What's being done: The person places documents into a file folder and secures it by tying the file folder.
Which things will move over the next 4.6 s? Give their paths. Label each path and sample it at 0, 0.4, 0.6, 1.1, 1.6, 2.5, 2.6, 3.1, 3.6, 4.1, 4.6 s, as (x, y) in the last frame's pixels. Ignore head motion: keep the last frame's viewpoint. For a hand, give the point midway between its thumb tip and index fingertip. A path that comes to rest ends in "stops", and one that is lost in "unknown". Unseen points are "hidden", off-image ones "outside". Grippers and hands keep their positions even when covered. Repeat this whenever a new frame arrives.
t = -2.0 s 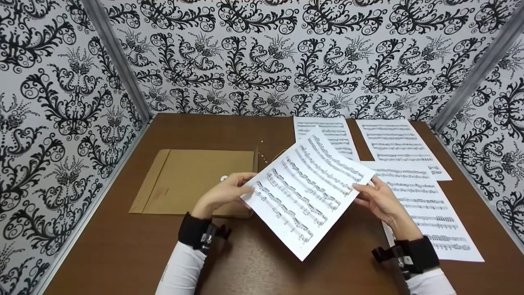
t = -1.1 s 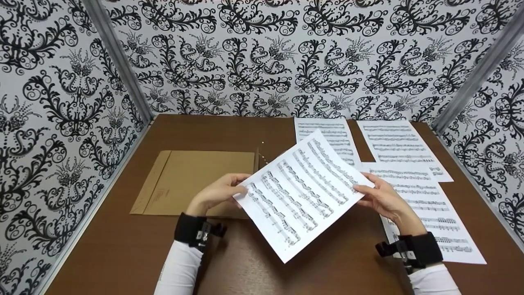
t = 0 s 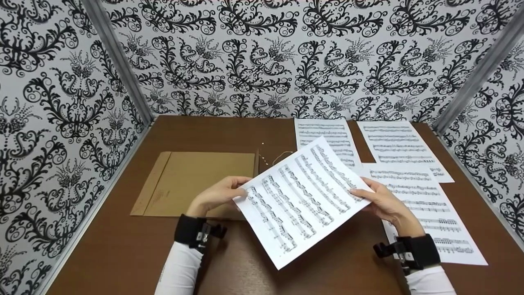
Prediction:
white sheet music page: (300, 199) (301, 198) (301, 199) (303, 198) (304, 192) (308, 179) (307, 179) (303, 179) (300, 179) (299, 181) (301, 186)
left hand: (255, 193) (255, 193) (254, 193) (256, 191) (256, 183) (263, 181) (265, 181) (267, 179) (265, 178) stops
right hand: (351, 188) (351, 188) (351, 188) (354, 187) (356, 185) (358, 180) (357, 179) (354, 180) (351, 182) (349, 184) (351, 188)

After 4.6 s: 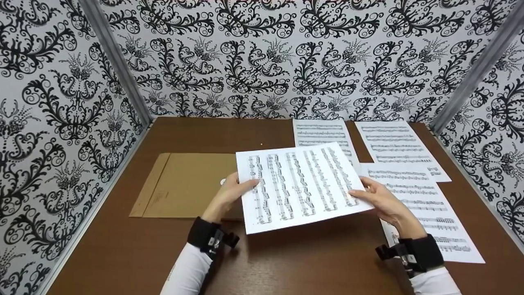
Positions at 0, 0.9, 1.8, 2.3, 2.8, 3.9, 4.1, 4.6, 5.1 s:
white sheet music page: (300, 186) (307, 201) (309, 204) (310, 203) (309, 198) (307, 182) (305, 179) stops
left hand: (261, 181) (267, 190) (271, 193) (270, 193) (265, 189) (254, 184) (256, 183) (258, 183) (254, 179)
right hand: (349, 187) (352, 187) (345, 193) (342, 193) (341, 189) (336, 172) (337, 170) (335, 165) (331, 165)

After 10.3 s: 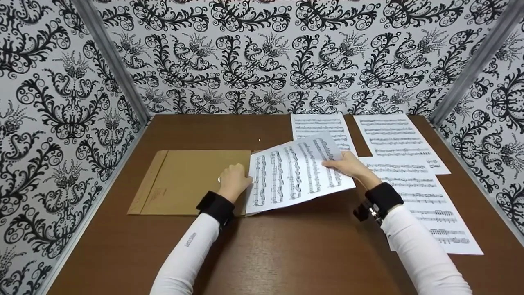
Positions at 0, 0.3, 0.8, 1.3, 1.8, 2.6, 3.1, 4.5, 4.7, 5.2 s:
white sheet music page: (296, 172) (296, 172) (297, 173) (294, 171) (294, 169) (285, 171) (278, 175) (266, 180) stops
right hand: (324, 163) (323, 163) (325, 164) (323, 165) (324, 165) (315, 167) (309, 169) (295, 175) stops

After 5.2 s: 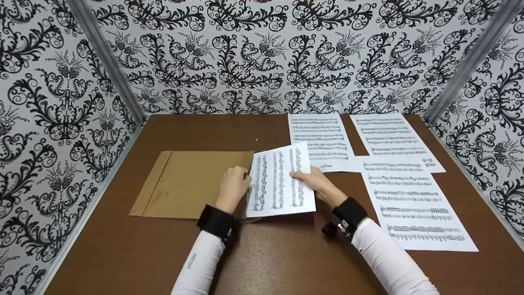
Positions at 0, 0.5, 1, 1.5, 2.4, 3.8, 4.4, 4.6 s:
right hand: (291, 174) (297, 174) (303, 177) (296, 179) (282, 181) (271, 179) (268, 183) (268, 183)

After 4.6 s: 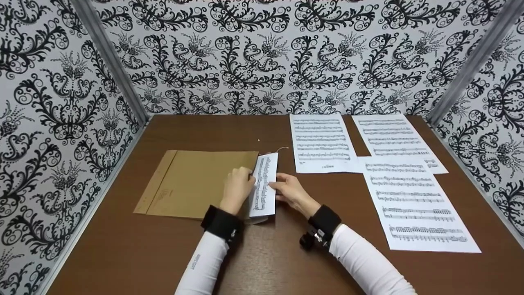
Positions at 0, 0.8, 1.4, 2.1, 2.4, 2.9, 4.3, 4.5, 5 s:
left hand: (252, 183) (253, 183) (252, 184) (253, 184) (252, 183) (252, 182) (249, 179) (251, 176) (250, 173)
right hand: (270, 183) (272, 190) (269, 187) (261, 186) (258, 187) (256, 186) (248, 184) stops

